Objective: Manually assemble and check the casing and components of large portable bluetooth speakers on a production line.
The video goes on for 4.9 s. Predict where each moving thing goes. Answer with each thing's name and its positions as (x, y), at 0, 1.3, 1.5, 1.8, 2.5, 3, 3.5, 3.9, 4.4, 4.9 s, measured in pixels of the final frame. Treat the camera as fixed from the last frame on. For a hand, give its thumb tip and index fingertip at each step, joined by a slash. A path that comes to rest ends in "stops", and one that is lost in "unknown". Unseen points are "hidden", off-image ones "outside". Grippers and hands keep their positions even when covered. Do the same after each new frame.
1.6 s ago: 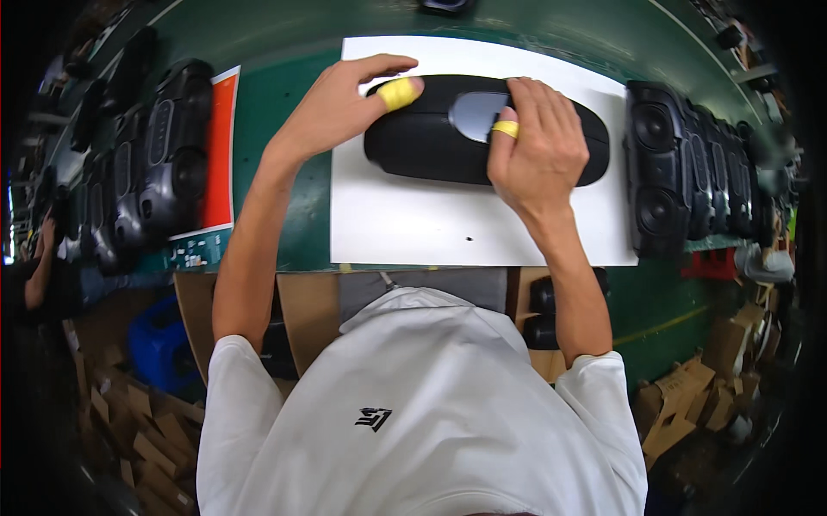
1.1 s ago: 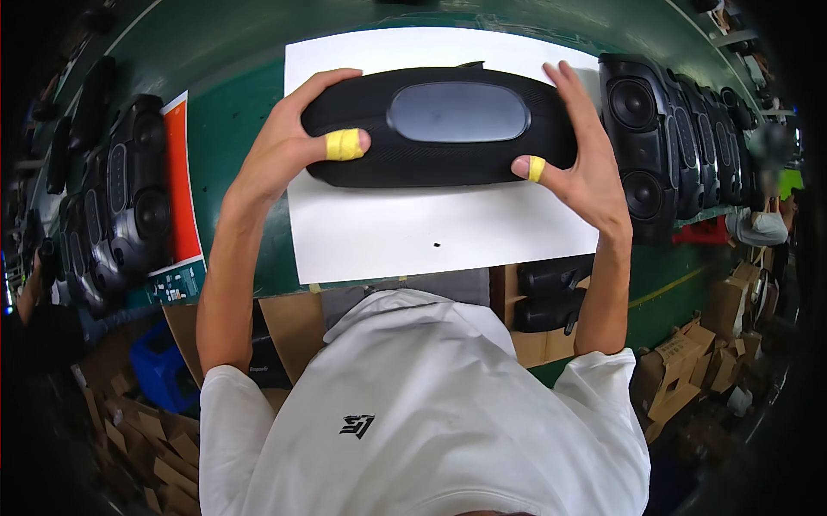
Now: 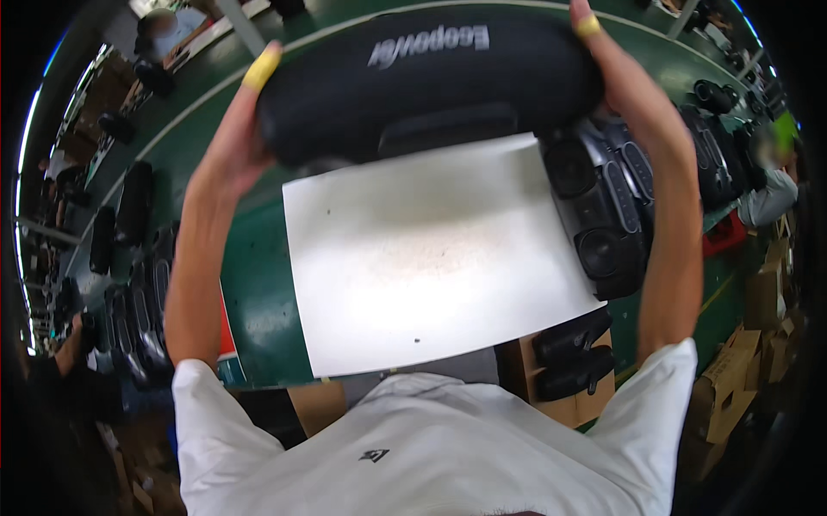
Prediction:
black Ecopower speaker with fabric cover: (430, 88) (519, 43) (517, 41) (526, 43) outside outside (552, 41) (545, 41) stops
black portable speaker body: (382, 89) (382, 89) (382, 89) (382, 89) (382, 89) (382, 89) (382, 89) (464, 74) (465, 57) (417, 164)
left hand: (263, 54)/(319, 67) (482, 37)/(471, 44) (483, 33)/(465, 42) (497, 36)/(478, 47) (468, 186)/(388, 98) (449, 64)/(419, 28) (528, 19)/(525, 31) outside/(451, 7) (376, 15)/(373, 29) (307, 240)/(308, 253)
right hand: (562, 17)/(536, 52) (554, 45)/(557, 61) (557, 40)/(558, 54) (573, 41)/(571, 62) outside outside (596, 37)/(597, 51) (546, 48)/(572, 55) (492, 16)/(483, 46) (428, 105)/(427, 151)

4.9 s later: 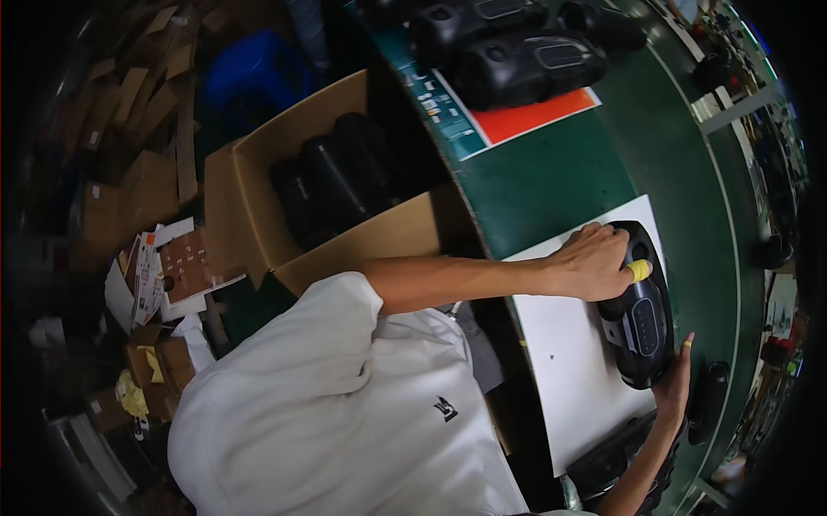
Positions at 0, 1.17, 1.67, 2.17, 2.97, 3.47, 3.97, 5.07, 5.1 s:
black portable speaker body: (637, 307) (623, 303) (623, 303) (623, 303) (623, 303) (623, 303) (623, 303) (619, 311) (619, 311)
black fabric speaker cover: hidden (350, 175) (284, 129) (470, 202) (552, 251) (598, 343) (596, 360) (634, 310) (634, 310)
left hand: (640, 270)/(613, 255) (343, 150)/(352, 151) (264, 125)/(272, 110) (394, 80)/(414, 49) (556, 182)/(564, 111) (599, 335)/(601, 313) (545, 362)/(623, 316) (579, 300)/(644, 282) (580, 298)/(645, 283)
right hand: (693, 332)/(658, 327) (676, 397)/(676, 385) (529, 434)/(529, 420) (448, 507)/(454, 503) (484, 407)/(489, 403) (494, 447)/(513, 439) (560, 403)/(630, 379) (605, 375)/(653, 347) (606, 373)/(653, 345)

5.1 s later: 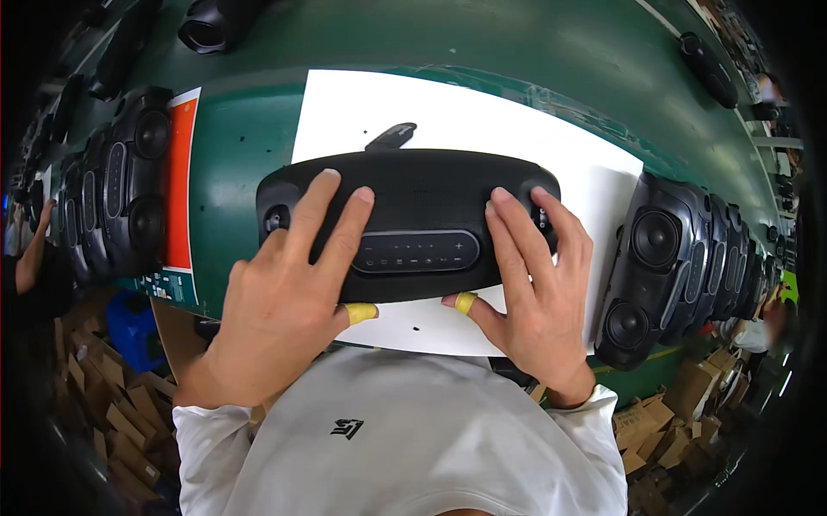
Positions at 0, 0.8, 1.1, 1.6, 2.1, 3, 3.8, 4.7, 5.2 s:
black portable speaker body: (408, 227) (412, 212) (407, 217) (401, 212) (410, 206) (406, 207) (395, 205) (415, 123) (470, 179)
black fabric speaker cover: (408, 221) (423, 210) (413, 217) (401, 215) (413, 207) (399, 205) (391, 208) (404, 129) (471, 188)
left hand: (329, 302)/(365, 195) (426, 163)/(415, 145) (435, 173)/(417, 164) (397, 149)/(388, 139) (376, 149)/(370, 138) (343, 281)/(342, 185) (384, 147)/(356, 147) (370, 145)/(333, 120) (470, 218)/(497, 91)
right hand: (476, 300)/(497, 214) (522, 216)/(540, 164) (473, 156)/(492, 138) (480, 153)/(488, 144) (527, 223)/(550, 168) (491, 266)/(480, 180) (491, 251)/(446, 152) (402, 165)/(482, 79) (438, 269)/(436, 259)

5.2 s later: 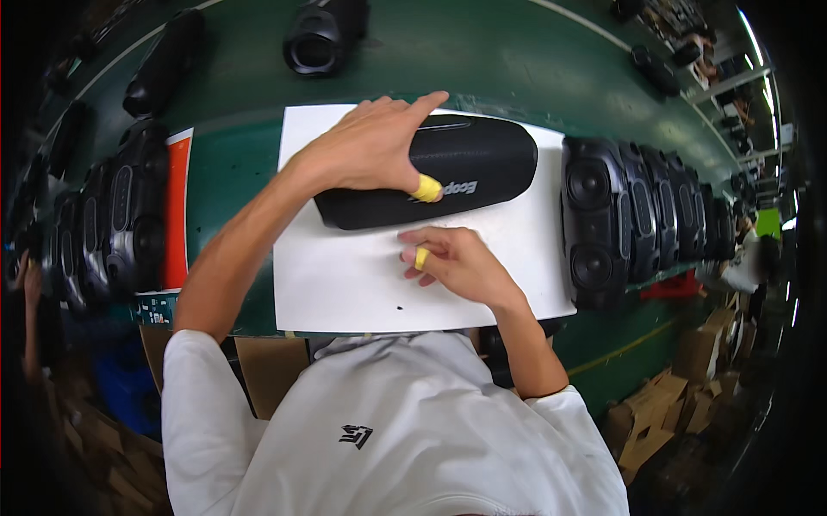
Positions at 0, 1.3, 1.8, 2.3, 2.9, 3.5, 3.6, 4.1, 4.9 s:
black portable speaker body: (424, 172) (429, 217) (419, 202) (415, 205) (414, 205) (422, 207) (424, 209) (479, 146) (550, 62)
black fabric speaker cover: (424, 172) (429, 217) (419, 207) (415, 209) (414, 210) (422, 207) (424, 209) (479, 146) (550, 62)
left hand: (427, 192)/(432, 98) (373, 169)/(377, 153) (371, 153)/(372, 143) (394, 163)/(373, 169) (387, 168)/(372, 172) (345, 196)/(338, 144) (347, 251)/(348, 151) (309, 80)/(352, 65) (539, 14)/(512, 29)
right hand: (409, 241)/(407, 244) (414, 199)/(435, 172) (491, 151)/(493, 165) (428, 183)/(436, 155) (415, 159)/(424, 171) (514, 241)/(539, 170) (515, 247)/(535, 170) (617, 213)/(609, 104) (602, 62)/(585, 77)

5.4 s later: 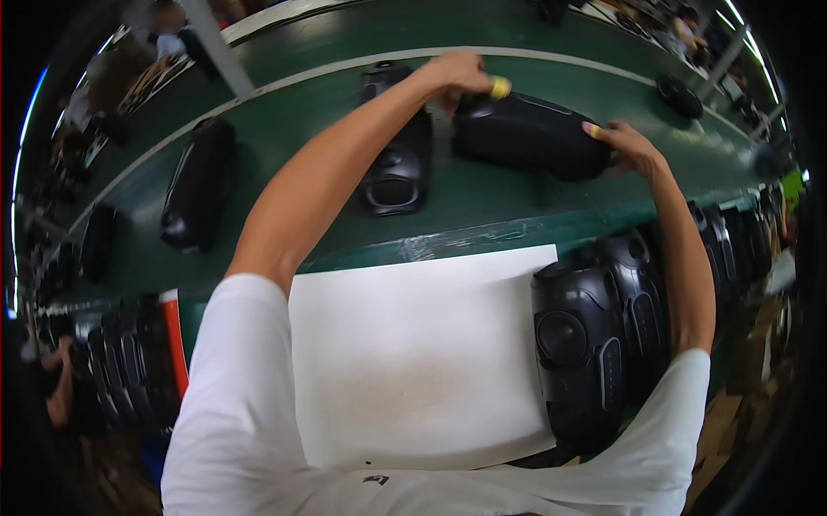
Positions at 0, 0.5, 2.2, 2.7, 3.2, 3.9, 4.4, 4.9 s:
black portable speaker body: (531, 135) (553, 161) stops
black fabric speaker cover: (531, 135) (553, 161) stops
black portable speaker body: (395, 142) (394, 136) (297, 430) (302, 415) (298, 445) (302, 441) (311, 416) (307, 413)
black fabric speaker cover: hidden hidden (244, 490) outside (323, 482) (308, 435) (316, 410) (312, 407)
left hand: (501, 90)/(479, 74) (360, 61)/(351, 84) (224, 510)/(223, 501) outside/(211, 505) (316, 506)/(309, 474) (293, 468)/(272, 412) (296, 460)/(285, 401) (277, 442)/(279, 396)
right hand: (581, 122)/(583, 135) (426, 120)/(440, 152) (416, 405)/(352, 439) (357, 395)/(370, 359) (372, 492)/(346, 468) (393, 461)/(368, 426) (395, 456)/(373, 417) (395, 443)/(375, 402)

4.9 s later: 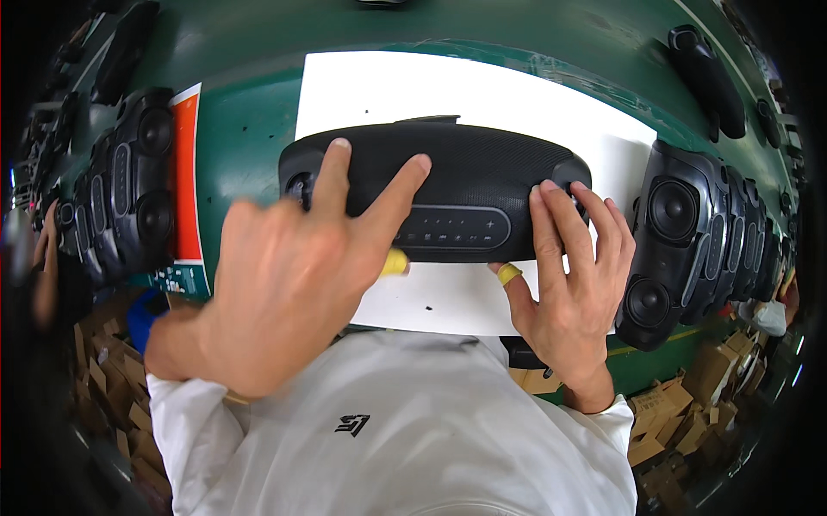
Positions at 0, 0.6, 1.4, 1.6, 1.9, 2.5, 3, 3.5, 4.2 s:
black portable speaker body: (435, 193) (439, 198) (422, 193) (446, 190) (436, 190) (443, 159) (450, 121) (496, 204) (470, 245)
black fabric speaker cover: (435, 190) (441, 198) (425, 190) (450, 191) (436, 187) (446, 158) (451, 120) (494, 200) (472, 239)
left hand: (352, 244)/(398, 160) (462, 118)/(438, 117) (361, 213)/(388, 129) (426, 163)/(412, 115) (404, 139)/(398, 121) (275, 119)/(263, 94) (399, 82)/(395, 98) (509, 243)/(548, 130) (443, 259)/(474, 168)
right hand: (509, 268)/(535, 196) (507, 260)/(525, 189) (502, 254)/(528, 189) (504, 255)/(525, 188) (548, 241)/(566, 181) (511, 72)/(530, 104) (514, 100)/(508, 119) (503, 309)/(484, 310) (495, 207)/(513, 179)

